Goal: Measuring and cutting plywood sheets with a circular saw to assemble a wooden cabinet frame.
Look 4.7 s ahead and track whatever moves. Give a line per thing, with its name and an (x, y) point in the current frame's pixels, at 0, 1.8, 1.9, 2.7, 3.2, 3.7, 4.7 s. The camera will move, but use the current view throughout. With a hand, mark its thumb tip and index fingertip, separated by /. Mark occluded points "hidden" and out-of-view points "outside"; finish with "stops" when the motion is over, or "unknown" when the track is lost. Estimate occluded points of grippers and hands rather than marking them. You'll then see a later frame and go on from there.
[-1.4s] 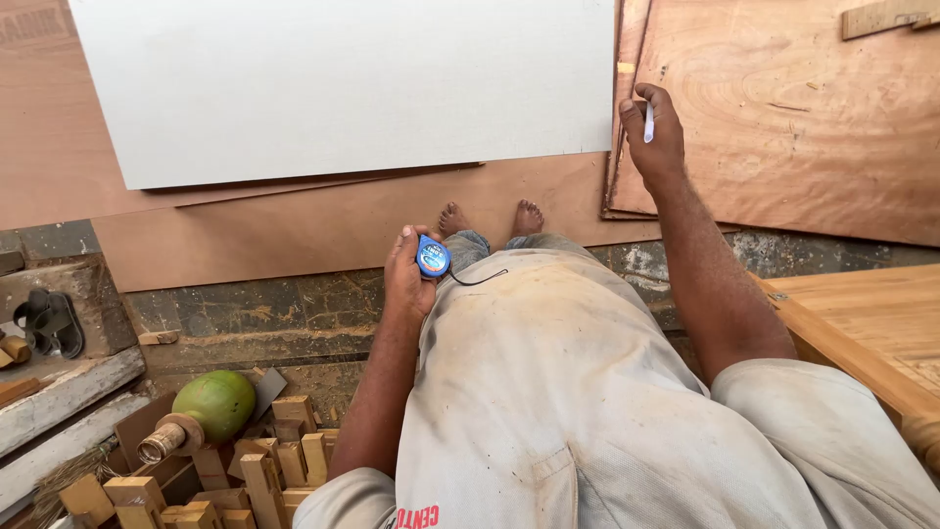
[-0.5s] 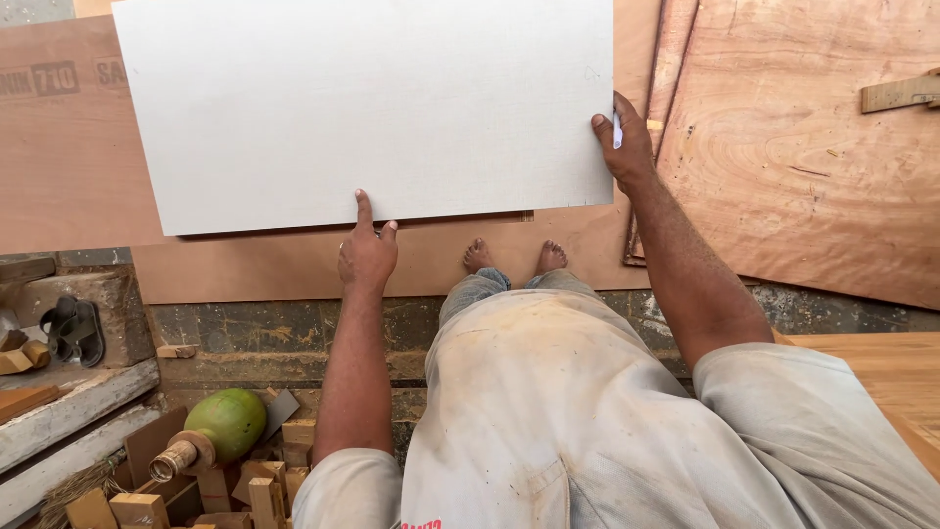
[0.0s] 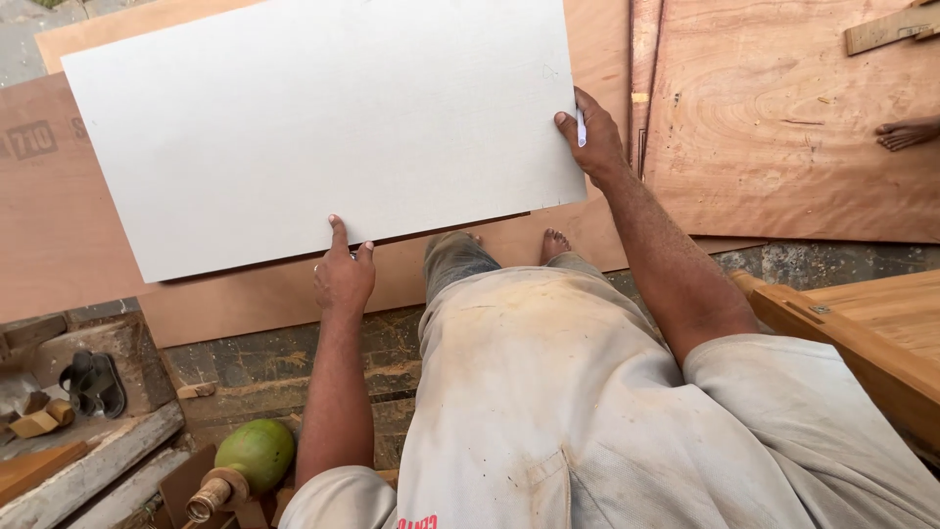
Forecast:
white laminated board: (335, 129) outside stops
left hand: (370, 245)/(329, 218) (570, 488)/(580, 470) (578, 513)/(594, 492) (595, 490)/(608, 466) (587, 497)/(598, 473) (566, 433)/(571, 411) (596, 510)/(608, 491)

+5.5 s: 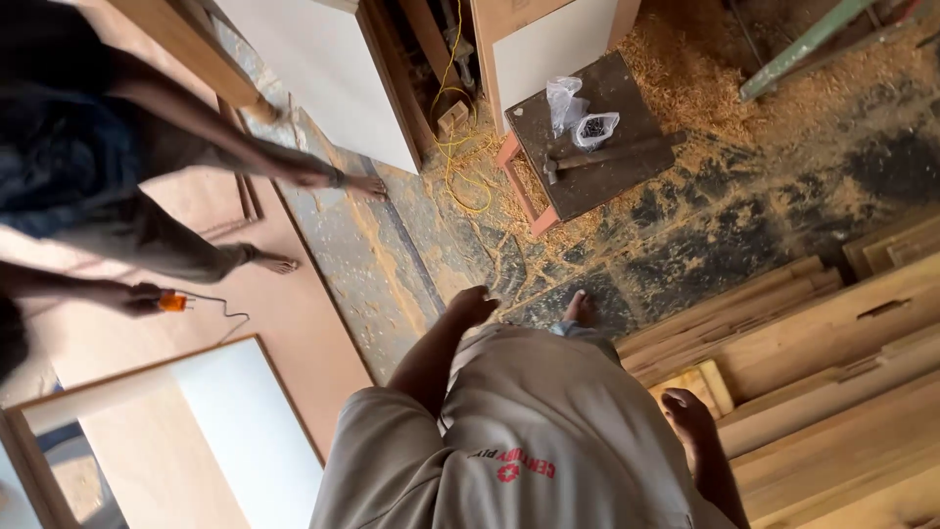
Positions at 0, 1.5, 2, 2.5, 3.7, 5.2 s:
long plywood strip with yellow edge: hidden outside hidden hidden (511, 79) (278, 70)
left hand: (496, 300)/(485, 291) outside outside unknown

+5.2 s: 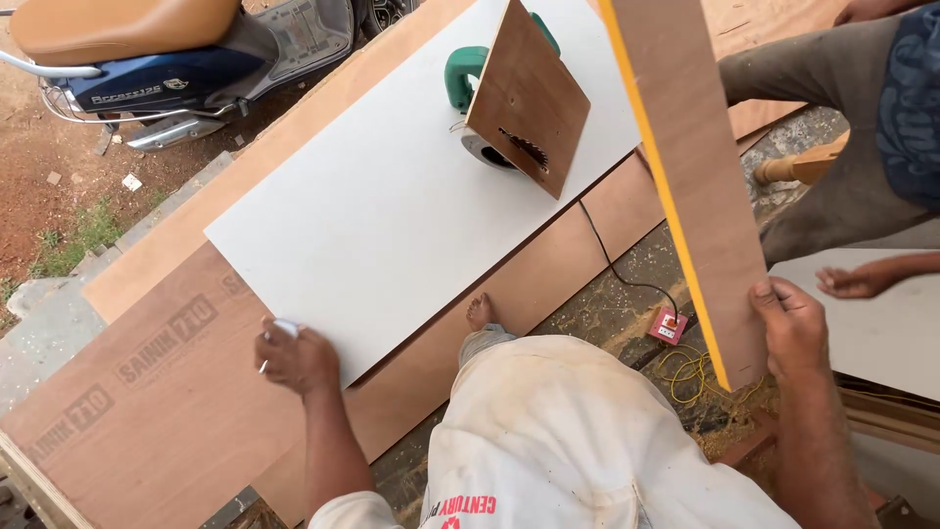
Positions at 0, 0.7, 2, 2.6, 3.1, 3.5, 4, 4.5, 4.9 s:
blue and white tape measure: (285, 329) (254, 423) stops
long plywood strip with yellow edge: (683, 162) (595, 72) (552, 81) (628, 44) (813, 20) (790, 11) (606, 96) (727, 253) (727, 253)
green circular saw with plywood base: (511, 100) (511, 100) (463, 204) (510, 152) outside (838, 216) (748, 377) (748, 387) (799, 416)
left hand: (308, 328)/(268, 319) (391, 149)/(386, 135) (438, 243)/(396, 255) (481, 196)/(427, 192) (568, 82)/(503, 65) (628, 297)/(572, 265) (664, 416)/(597, 402) (651, 352)/(650, 329) (718, 370)/(721, 334)
right hand: (756, 285)/(745, 280) (706, 153)/(711, 157) (665, 162)/(669, 169) (703, 128)/(691, 151) (892, 95)/(854, 119) (863, 67)/(836, 90) (662, 142)/(660, 144) (703, 378)/(686, 286) (753, 389)/(776, 323)

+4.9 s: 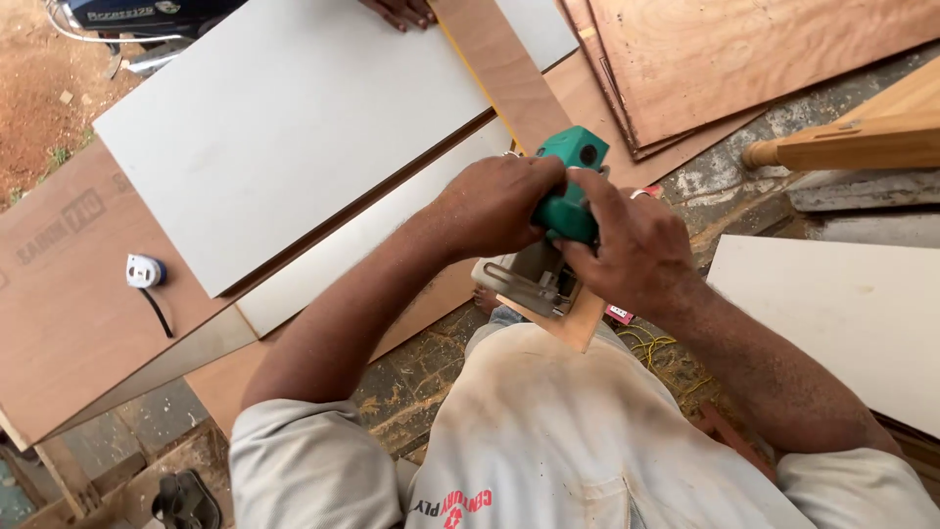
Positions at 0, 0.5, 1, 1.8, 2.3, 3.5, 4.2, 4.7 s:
white laminated board: (316, 110) (316, 110) (316, 110) (316, 110) (316, 110) (323, 9) outside outside
long plywood strip with yellow edge: (499, 66) (499, 66) (499, 66) (463, 4) outside outside outside (485, 14)
green circular saw with plywood base: (555, 235) (694, 233) (800, 152) (834, 131) (804, 131) (784, 143) (775, 132) (773, 147)
left hand: (545, 230)/(551, 193) (766, 183)/(822, 129) (730, 22)/outside (482, 87)/(493, 100) (479, 69)/(481, 84) (441, 70)/(464, 88) (453, 85)/(466, 101) (500, 46)/(502, 81)
right hand: (565, 243)/(579, 167) (732, 213)/(818, 158) (875, 141)/(871, 138) (885, 145)/(889, 129) (831, 114)/(835, 107) (811, 138)/(819, 125) (798, 128)/(807, 116) (796, 144)/(804, 131)

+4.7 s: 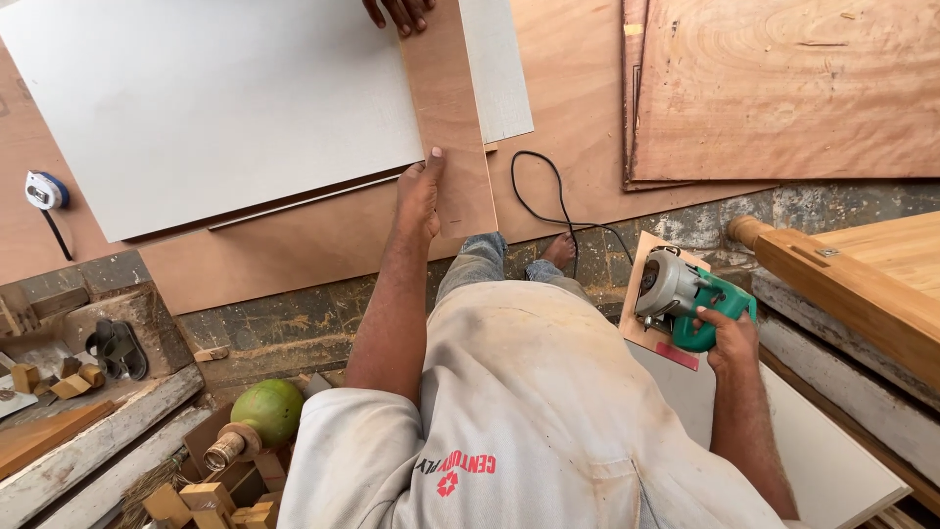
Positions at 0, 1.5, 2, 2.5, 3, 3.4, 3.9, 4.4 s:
white laminated board: (264, 91) (264, 91) (264, 91) (301, 47) (309, 55) (331, 61) (332, 75) outside
long plywood strip with yellow edge: (445, 96) (484, 76) (520, 37) stops
green circular saw with plywood base: (683, 301) (685, 302) (691, 293) (702, 176) (651, 43) (636, 19) (630, 31) (592, 51)
left hand: (439, 147)/(447, 163) (479, 140)/(484, 148) (434, 146)/(427, 153) (212, 177)/(166, 191) (177, 202)/(162, 228) (165, 195)/(145, 219) (150, 200)/(131, 221) outside/(407, 2)
right hand: (699, 310)/(715, 299) (702, 315)/(718, 302) (711, 298)/(726, 290) (735, 157)/(747, 154) (625, 42)/(647, 27) (596, 28)/(612, 24) (581, 43)/(607, 34) (548, 72)/(587, 48)

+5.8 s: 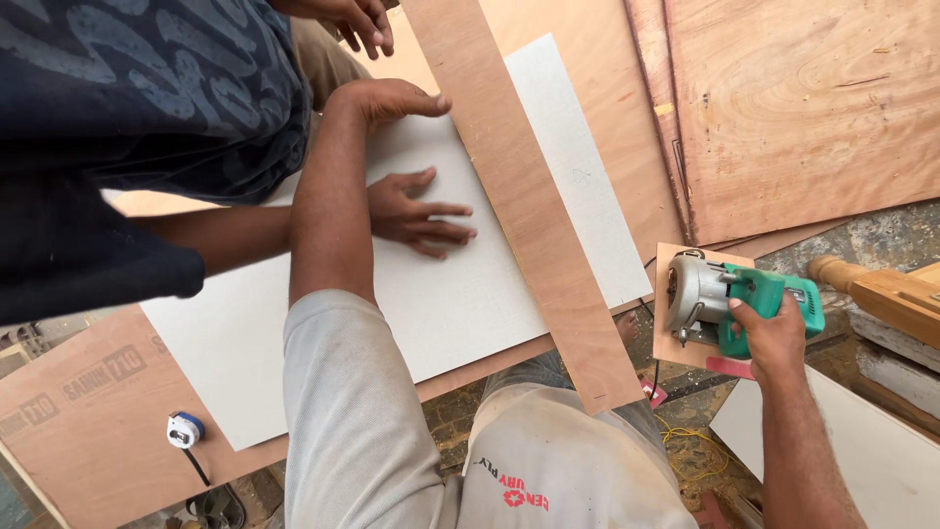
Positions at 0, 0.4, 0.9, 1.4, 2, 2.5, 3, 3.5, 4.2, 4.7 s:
long plywood strip with yellow edge: (510, 184) (506, 179) (499, 169) (501, 177) (494, 200) (492, 205) (493, 202) (494, 202) (506, 207) (503, 205)
green circular saw with plywood base: (727, 306) (710, 324) (715, 322) (747, 304) (782, 386) (781, 382) (778, 375) (779, 376) (780, 362) (777, 344)
left hand: (450, 117)/(426, 99) (475, 100)/(446, 83) (462, 92)/(433, 81) (501, 253)/(468, 238) (502, 252)/(501, 249) (501, 255)/(499, 254) (504, 256)/(500, 255) (505, 254)/(501, 254) stops
right hand: (731, 301)/(749, 290) (714, 322)/(732, 310) (722, 325)/(740, 309) (751, 303)/(770, 288) (793, 380)/(808, 370) (795, 381)/(812, 371) (791, 376)/(807, 364) (793, 376)/(809, 365) (802, 359)/(816, 352) (798, 343)/(816, 331)

